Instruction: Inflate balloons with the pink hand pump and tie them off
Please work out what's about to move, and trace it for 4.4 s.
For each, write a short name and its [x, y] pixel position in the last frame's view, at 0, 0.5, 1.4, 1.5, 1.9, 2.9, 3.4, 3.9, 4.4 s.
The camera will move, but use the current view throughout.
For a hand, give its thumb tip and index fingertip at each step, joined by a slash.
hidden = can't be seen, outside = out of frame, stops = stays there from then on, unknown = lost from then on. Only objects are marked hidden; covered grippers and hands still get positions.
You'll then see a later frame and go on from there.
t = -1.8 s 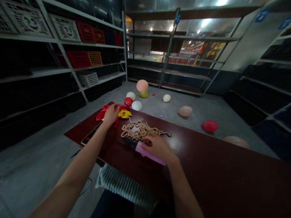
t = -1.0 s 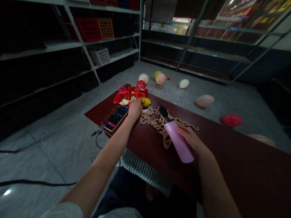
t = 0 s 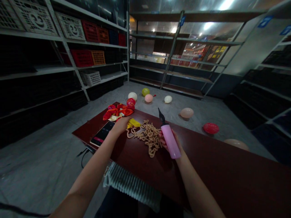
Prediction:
pink hand pump: [170, 139] [170, 141] [177, 137] [177, 137] [176, 140] [168, 148] [167, 149] [165, 149] [164, 148]
yellow balloon with cartoon print: [130, 124] [125, 111] [164, 127] [163, 128] [163, 132] [146, 117] stops
left hand: [126, 122]/[132, 118] [120, 109]/[125, 107] [160, 128]/[165, 123] [160, 130]/[165, 124] [160, 127]/[159, 130] [145, 116]/[146, 112] [143, 115]/[143, 111] [149, 117]/[148, 113] [149, 117]/[145, 112]
right hand: [170, 129]/[161, 133] [171, 130]/[162, 134] [181, 128]/[169, 128] [181, 128]/[168, 128] [179, 129]/[167, 130] [165, 136]/[158, 142] [163, 136]/[156, 143] [162, 135]/[156, 142] [161, 135]/[156, 143]

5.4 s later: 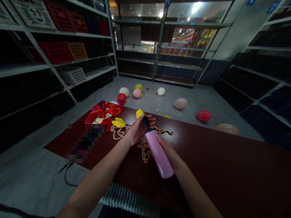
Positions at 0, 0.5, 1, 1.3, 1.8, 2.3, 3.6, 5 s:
pink hand pump: [157, 151] [158, 149] [151, 147] [148, 143] [154, 141] [159, 128] [156, 126] [154, 129]
yellow balloon with cartoon print: [140, 113] [138, 115] [126, 119] [122, 119] [106, 113] [106, 94] [108, 106] [114, 110]
left hand: [144, 114]/[150, 116] [143, 115]/[148, 116] [129, 110]/[137, 115] [126, 110]/[128, 119] [119, 109]/[120, 116] [122, 93]/[123, 104] [123, 102]/[126, 110] [129, 106]/[132, 116]
right hand: [155, 134]/[149, 141] [155, 135]/[150, 143] [148, 147]/[145, 140] [148, 152]/[148, 139] [159, 153]/[155, 139] [164, 138]/[164, 126] [162, 133]/[165, 125] [160, 135]/[164, 127]

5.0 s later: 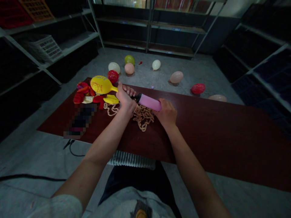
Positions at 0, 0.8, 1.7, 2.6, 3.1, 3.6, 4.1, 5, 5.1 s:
pink hand pump: [148, 102] [158, 99] [149, 104] [154, 100] [161, 101] [150, 105] [148, 102] [161, 103] [160, 103]
yellow balloon with cartoon print: [101, 85] [82, 88] [100, 84] [85, 87] [78, 87] [92, 84] [98, 88] [85, 90] [87, 90]
left hand: [119, 80]/[124, 90] [105, 80]/[107, 87] [118, 78]/[126, 91] [105, 78]/[109, 88] [99, 78]/[105, 87] [113, 79]/[119, 90] [115, 80]/[124, 92] [103, 81]/[109, 89] [104, 81]/[110, 90]
right hand: [154, 108]/[158, 100] [167, 104]/[170, 96] [154, 111]/[160, 105] [164, 105]/[167, 97] [169, 106]/[172, 99] [156, 111]/[160, 105] [154, 108]/[159, 102] [169, 107]/[171, 101] [168, 109]/[170, 103]

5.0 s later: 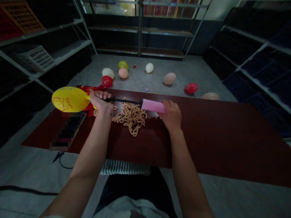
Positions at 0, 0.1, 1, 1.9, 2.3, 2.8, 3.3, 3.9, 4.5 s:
pink hand pump: [151, 106] [150, 107] [140, 106] [151, 105] [145, 106] [139, 106] [146, 105] [152, 105] [139, 107]
yellow balloon with cartoon print: [70, 99] [73, 99] [83, 94] [66, 100] [64, 95] [80, 95] [73, 98] [68, 97] [87, 96]
left hand: [90, 89]/[96, 97] [90, 89]/[97, 97] [104, 86]/[112, 98] [85, 88]/[93, 95] [88, 84]/[98, 95] [102, 86]/[110, 97] [95, 88]/[101, 96] [88, 85]/[98, 95] [107, 86]/[114, 98]
right hand: [160, 110]/[162, 103] [159, 111]/[161, 105] [148, 111]/[152, 104] [163, 108]/[164, 100] [152, 111]/[157, 105] [147, 110]/[152, 104] [156, 108]/[159, 102] [160, 110]/[164, 104] [148, 112]/[152, 105]

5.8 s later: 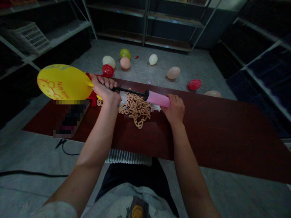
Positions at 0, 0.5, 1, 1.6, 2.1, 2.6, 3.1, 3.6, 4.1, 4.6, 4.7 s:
pink hand pump: [156, 99] [144, 100] [146, 97] [158, 97] [149, 100] [141, 99] [143, 99] [158, 98] [152, 100] [141, 100] [141, 99]
yellow balloon with cartoon print: [65, 83] [91, 81] [80, 83] [67, 84] [70, 75] [80, 75] [66, 82] [66, 86] [65, 80] [86, 77] [81, 77]
left hand: [89, 70]/[103, 83] [110, 75]/[118, 86] [101, 73]/[110, 84] [86, 73]/[98, 82] [99, 70]/[110, 85] [99, 71]/[114, 85] [91, 73]/[103, 85] [93, 78]/[97, 86] [94, 74]/[103, 87] [109, 72]/[116, 85] [106, 70]/[114, 84]
right hand: [163, 103]/[166, 96] [151, 106]/[154, 97] [154, 103]/[157, 93] [169, 101]/[172, 93] [156, 106]/[159, 100] [149, 107]/[153, 101] [152, 104]/[156, 96] [169, 102]/[172, 94] [160, 105]/[164, 100] [147, 107]/[152, 100] [146, 106]/[151, 99]

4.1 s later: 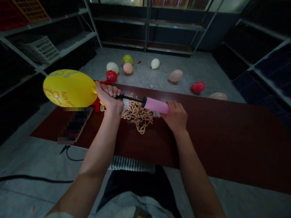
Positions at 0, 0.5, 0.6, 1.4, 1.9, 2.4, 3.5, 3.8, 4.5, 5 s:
pink hand pump: [154, 105] [144, 105] [143, 105] [158, 103] [159, 104] [145, 107] [160, 104] [160, 103] [148, 105] [146, 104]
yellow balloon with cartoon print: [70, 88] [89, 85] [85, 85] [66, 94] [64, 91] [78, 81] [63, 90] [57, 95] [81, 80] [79, 90]
left hand: [97, 81]/[106, 93] [112, 79]/[118, 92] [109, 77]/[117, 90] [94, 83]/[99, 92] [95, 83]/[101, 92] [114, 81]/[120, 96] [95, 82]/[102, 92] [89, 79]/[99, 90] [117, 82]/[123, 95] [111, 82]/[117, 94]
right hand: [163, 110]/[166, 104] [149, 112]/[154, 105] [149, 111]/[153, 104] [169, 106]/[171, 99] [168, 108]/[171, 101] [151, 113]/[156, 106] [169, 107]/[173, 101] [168, 107]/[171, 101] [155, 112]/[158, 105] [152, 110]/[157, 103]

